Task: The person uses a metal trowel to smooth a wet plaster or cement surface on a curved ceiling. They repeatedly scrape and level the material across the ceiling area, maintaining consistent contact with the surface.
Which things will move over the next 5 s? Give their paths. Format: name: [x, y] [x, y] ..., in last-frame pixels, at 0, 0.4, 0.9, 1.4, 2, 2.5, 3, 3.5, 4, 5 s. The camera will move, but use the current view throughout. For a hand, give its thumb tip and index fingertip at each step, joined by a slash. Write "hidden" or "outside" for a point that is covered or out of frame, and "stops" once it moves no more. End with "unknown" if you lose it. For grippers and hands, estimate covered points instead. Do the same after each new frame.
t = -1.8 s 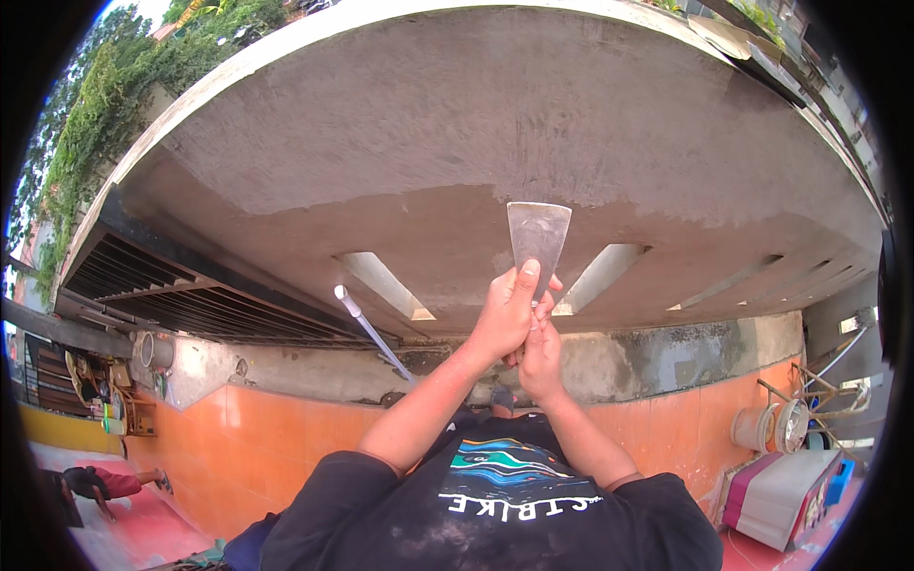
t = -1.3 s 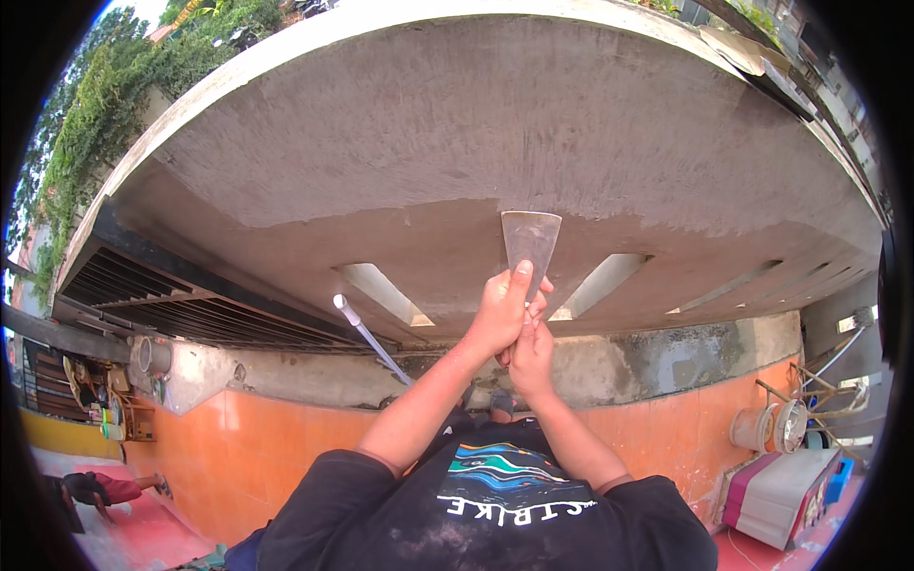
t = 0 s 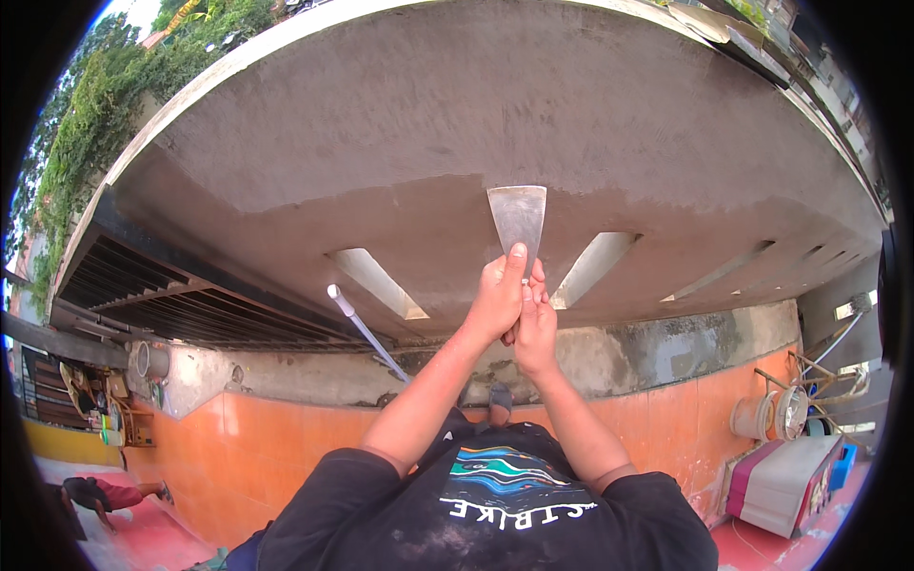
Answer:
metal scraper trowel with wooden handle: [518, 234] [520, 279] [518, 227] [524, 141] [519, 227] [557, 166] [515, 225] [522, 227] [543, 143] [526, 227]
left hand: [518, 244]/[537, 278] [514, 296]/[532, 318] [508, 249]/[524, 271] [509, 186]/[533, 218] [510, 247]/[527, 265] [536, 217]/[555, 233] [506, 246]/[523, 264] [514, 246]/[530, 266] [525, 186]/[543, 222] [516, 248]/[534, 272]
right hand: [526, 290]/[502, 294] [547, 291]/[520, 302] [519, 227]/[489, 244] [529, 154]/[489, 183] [516, 221]/[492, 249] [552, 177]/[513, 204] [512, 216]/[490, 244] [520, 216]/[495, 245] [542, 149]/[507, 180] [522, 220]/[502, 248]

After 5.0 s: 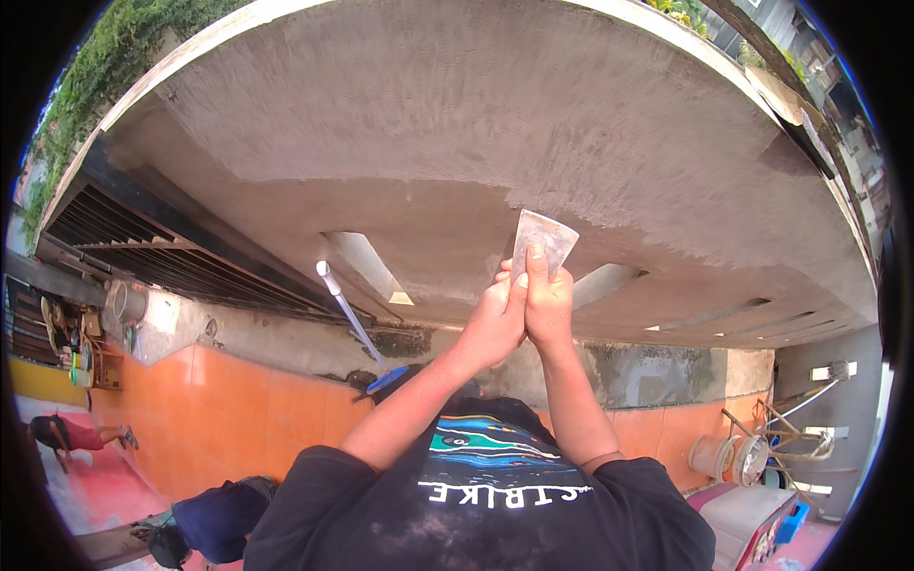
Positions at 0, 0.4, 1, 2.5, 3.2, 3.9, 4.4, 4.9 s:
metal scraper trowel with wooden handle: [540, 248] [594, 159] [577, 169] [539, 251] [537, 280] [542, 218] [526, 263] [525, 226]
left hand: [526, 269]/[537, 295] [559, 216]/[572, 242] [546, 218]/[560, 251] [523, 274]/[533, 299] [520, 298]/[532, 309] [528, 247]/[550, 271] [522, 282]/[530, 314] [519, 254]/[533, 282]
right hand: [537, 241]/[509, 264] [588, 176]/[543, 197] [568, 178]/[531, 203] [539, 244]/[509, 261] [500, 338]/[489, 315] [520, 294]/[501, 289] [516, 317]/[505, 309] [518, 298]/[505, 293]

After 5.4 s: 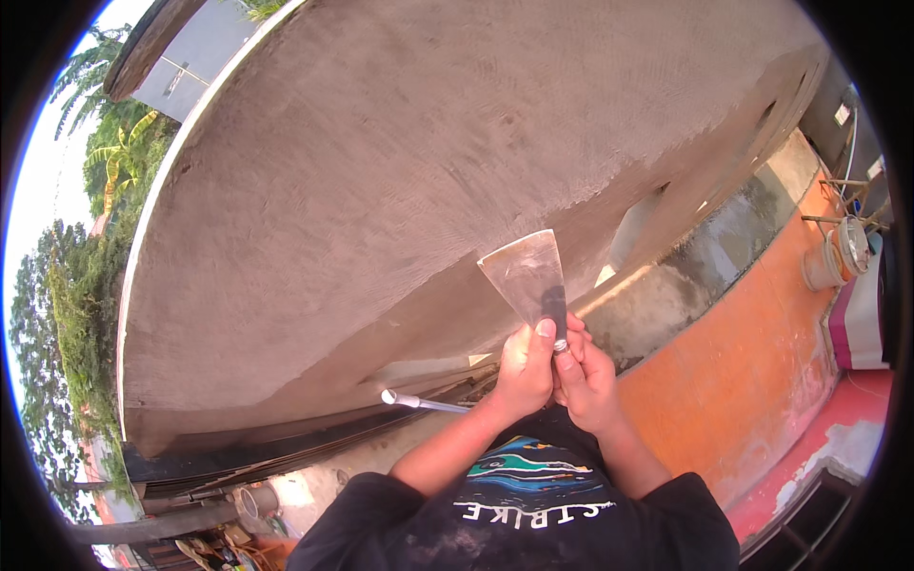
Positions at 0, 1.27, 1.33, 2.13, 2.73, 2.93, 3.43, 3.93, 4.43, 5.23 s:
metal scraper trowel with wooden handle: [534, 288] [528, 306] [528, 305] [531, 283] [532, 279] [513, 225] [522, 246] [539, 288] stops
left hand: [546, 318]/[575, 324] [539, 337]/[568, 347] [536, 337]/[565, 347] [540, 305]/[570, 327] [543, 303]/[572, 328] [525, 283]/[562, 304] [528, 290]/[565, 319] [543, 317]/[575, 340] [546, 315]/[575, 331] [546, 318]/[575, 338]
right hand: [562, 359]/[553, 355] [550, 375]/[537, 356] [549, 373]/[537, 352] [553, 347]/[543, 352] [550, 350]/[540, 352] [552, 342]/[542, 353] [549, 341]/[545, 355] [564, 359]/[557, 376] [571, 348]/[552, 351] [567, 355]/[550, 363]

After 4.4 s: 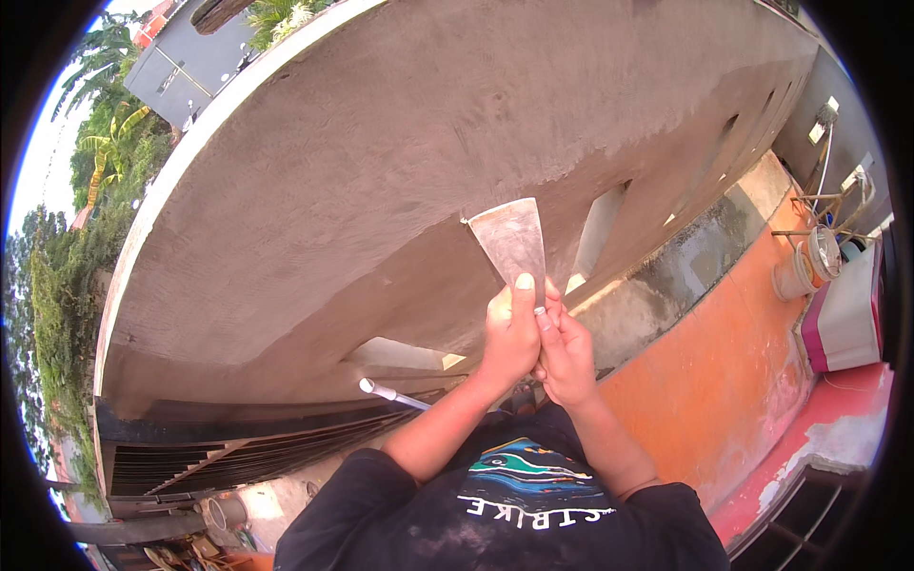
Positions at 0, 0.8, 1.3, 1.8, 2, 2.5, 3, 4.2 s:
metal scraper trowel with wooden handle: [518, 253] [516, 258] [526, 245] [521, 231] [514, 262] [519, 254] [524, 217] [521, 246]
left hand: [523, 278]/[549, 297] [523, 280]/[549, 303] [532, 262]/[559, 290] [526, 256]/[555, 282] [519, 285]/[545, 307] [523, 278]/[552, 300] [531, 242]/[563, 269] [524, 269]/[555, 293]
right hand: [546, 313]/[528, 317] [543, 318]/[527, 327] [551, 305]/[530, 305] [542, 298]/[528, 312] [539, 322]/[518, 326] [549, 314]/[528, 314] [557, 285]/[540, 301] [547, 311]/[529, 294]

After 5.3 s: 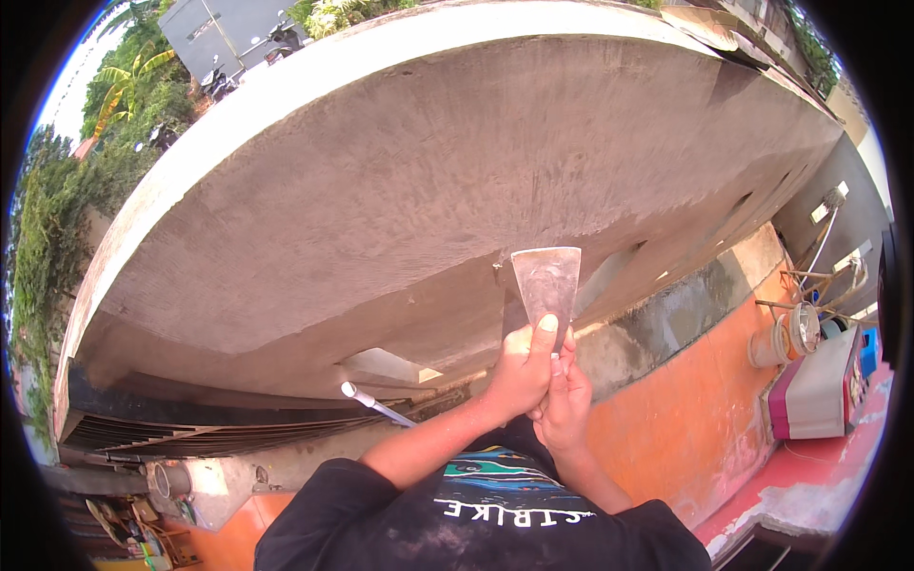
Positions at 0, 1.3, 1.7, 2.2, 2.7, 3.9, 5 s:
metal scraper trowel with wooden handle: [548, 294] [537, 276] [530, 297] stops
left hand: [551, 314]/[569, 344] [538, 299]/[555, 334] [533, 314]/[552, 349] [540, 316]/[558, 349] [542, 309]/[560, 343] [531, 320]/[549, 351] [534, 309]/[549, 340]
right hand: [558, 356]/[539, 362] [547, 344]/[528, 348] [543, 360]/[527, 365] [548, 358]/[528, 362] [548, 353]/[527, 358] [541, 358]/[524, 354] [542, 349]/[521, 346]

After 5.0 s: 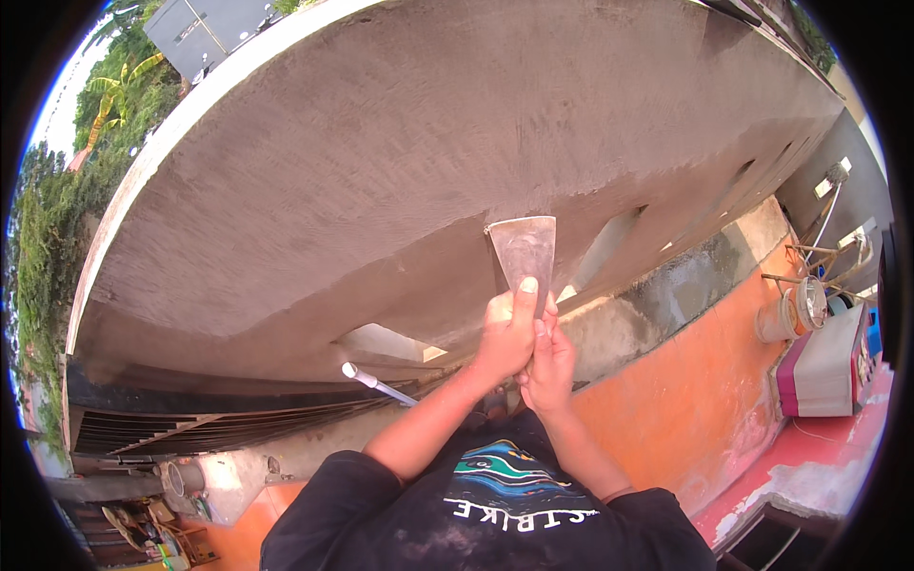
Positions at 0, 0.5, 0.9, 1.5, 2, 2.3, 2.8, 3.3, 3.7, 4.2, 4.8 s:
metal scraper trowel with wooden handle: [527, 261] [525, 271] [537, 185] [526, 225] [528, 264] [536, 186] [527, 250] [529, 259] [546, 235] [550, 213] [531, 219]
left hand: [533, 273]/[550, 306] [527, 290]/[546, 319] [536, 227]/[560, 267] [529, 249]/[552, 289] [529, 283]/[550, 321] [534, 231]/[561, 275] [530, 264]/[551, 302] [533, 282]/[554, 319] [547, 258]/[568, 299] [546, 246]/[567, 287] [532, 237]/[556, 282]
right hand: [543, 316]/[522, 314] [539, 332]/[522, 317] [554, 280]/[529, 285] [541, 299]/[518, 302] [540, 331]/[523, 335] [553, 291]/[532, 303] [543, 311]/[521, 315] [543, 332]/[523, 335] [559, 314]/[537, 317] [564, 300]/[538, 300] [545, 298]/[519, 295]

